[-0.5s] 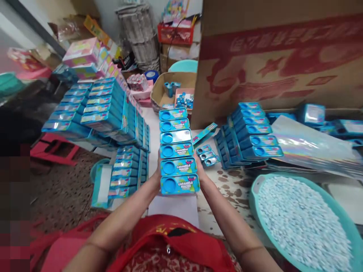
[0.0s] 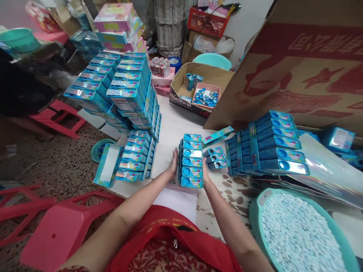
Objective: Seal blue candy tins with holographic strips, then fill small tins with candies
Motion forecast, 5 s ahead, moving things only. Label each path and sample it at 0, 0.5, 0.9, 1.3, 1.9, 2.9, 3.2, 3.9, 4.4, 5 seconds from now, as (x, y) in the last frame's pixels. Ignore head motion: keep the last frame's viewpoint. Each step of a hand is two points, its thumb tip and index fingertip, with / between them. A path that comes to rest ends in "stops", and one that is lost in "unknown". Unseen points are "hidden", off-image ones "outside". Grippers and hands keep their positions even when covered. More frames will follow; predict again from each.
holographic sticker sheet: (177, 202) (176, 203) (174, 210) (185, 223) (188, 214) (194, 232) (194, 232) (194, 232) (187, 217) (182, 220)
holographic sealing strip: hidden hidden hidden hidden hidden (193, 209) (192, 190) stops
right hand: (203, 157)/(190, 158) (187, 203)/(189, 195) (195, 205)/(196, 207) (206, 223)/(210, 227) (188, 205)/(187, 199) (199, 206)/(200, 207) (199, 187)/(200, 188) (199, 183)/(208, 183) (188, 206)/(188, 200) (185, 209)/(188, 212)

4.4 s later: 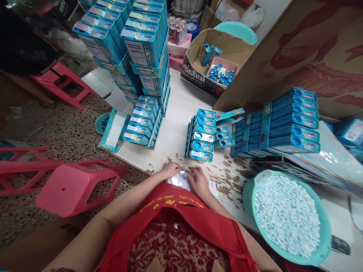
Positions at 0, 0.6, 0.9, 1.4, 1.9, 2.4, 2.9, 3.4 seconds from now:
holographic sealing strip: hidden (183, 173) (189, 171) (196, 153) (195, 153) (198, 144) stops
left hand: (180, 169)/(180, 173) (179, 167)/(181, 170) (189, 172)/(190, 171) (191, 155)/(191, 150) (189, 152)/(186, 146) (192, 143)/(191, 140) (191, 157)/(189, 145) (176, 170)/(176, 171)
right hand: (188, 175)/(188, 170) (186, 174)/(188, 178) (192, 170)/(195, 175) (203, 154)/(207, 159) (202, 154)/(207, 159) (204, 144)/(208, 147) (207, 143)/(215, 143) (180, 175)/(180, 170)

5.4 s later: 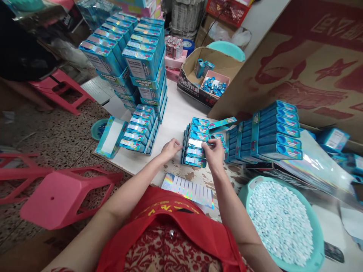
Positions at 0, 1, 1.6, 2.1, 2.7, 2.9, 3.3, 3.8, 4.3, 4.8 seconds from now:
holographic sealing strip: hidden (170, 176) (192, 142) (194, 135) (197, 136) stops
holographic sealing strip: hidden hidden hidden hidden hidden hidden hidden (166, 179) (181, 167) (196, 125)
left hand: (181, 148)/(178, 148) (167, 173)/(168, 174) (186, 143)/(188, 139) (187, 139)/(188, 137) (169, 178)/(168, 180) (168, 176)/(166, 179) (166, 176)/(166, 178) (165, 176)/(167, 178) (180, 168)/(179, 172) (188, 122)/(188, 121)
right hand: (205, 143)/(210, 143) (172, 178)/(173, 181) (197, 141)/(199, 144) (201, 132)/(207, 134) (175, 183)/(174, 179) (168, 182)/(167, 177) (167, 182)/(167, 176) (167, 183)/(167, 185) (182, 165)/(184, 170) (208, 122)/(208, 125)

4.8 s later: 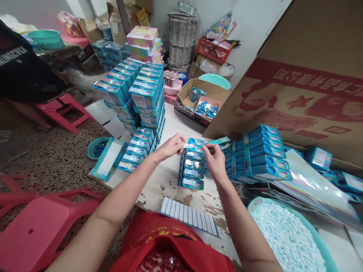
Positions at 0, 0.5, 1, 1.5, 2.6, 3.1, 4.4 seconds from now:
holographic sticker sheet: (189, 216) (189, 216) (189, 216) (189, 216) (154, 242) (133, 231) (164, 217)
left hand: (185, 145)/(185, 143) (188, 145)/(190, 144) (187, 150)/(186, 150) (170, 174)/(168, 178) outside outside/(84, 236) (135, 209)/(136, 211)
right hand: (203, 145)/(204, 147) (198, 145)/(199, 150) (199, 146)/(203, 145) (215, 169)/(216, 169) (198, 213)/(186, 235) (155, 240)/(158, 229) (186, 230)/(193, 230)

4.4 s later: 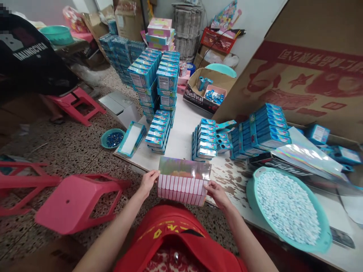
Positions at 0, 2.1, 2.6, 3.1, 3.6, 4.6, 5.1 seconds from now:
holographic sticker sheet: (183, 181) (111, 213) (132, 205) (164, 198) (189, 192) (197, 180) (196, 179)
left hand: (161, 172)/(161, 175) (82, 231)/(89, 223) unknown
right hand: (204, 185)/(209, 188) (133, 203)/(139, 197) (148, 203)/(154, 192) (184, 199)/(183, 200) (209, 188)/(208, 190) (212, 178)/(210, 173) (210, 181)/(209, 176)

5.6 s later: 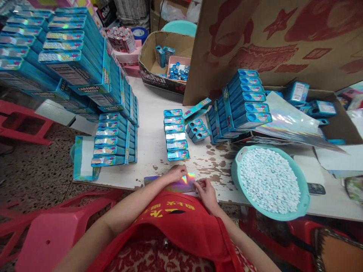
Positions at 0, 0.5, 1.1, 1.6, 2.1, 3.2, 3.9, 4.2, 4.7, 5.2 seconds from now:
holographic sticker sheet: (177, 184) (178, 187) (129, 227) (102, 249) (122, 256) (177, 189) (182, 191) (172, 188) stops
left hand: (187, 173)/(187, 176) (185, 173)/(185, 175) (100, 229)/(107, 228) outside (151, 233)/(150, 233) (183, 179)/(182, 182) (170, 182)/(168, 186) (170, 177)/(168, 183) (165, 177)/(164, 182) (155, 176)/(149, 183)
right hand: (195, 182)/(197, 183) (191, 189)/(195, 192) (120, 238)/(128, 230) unknown

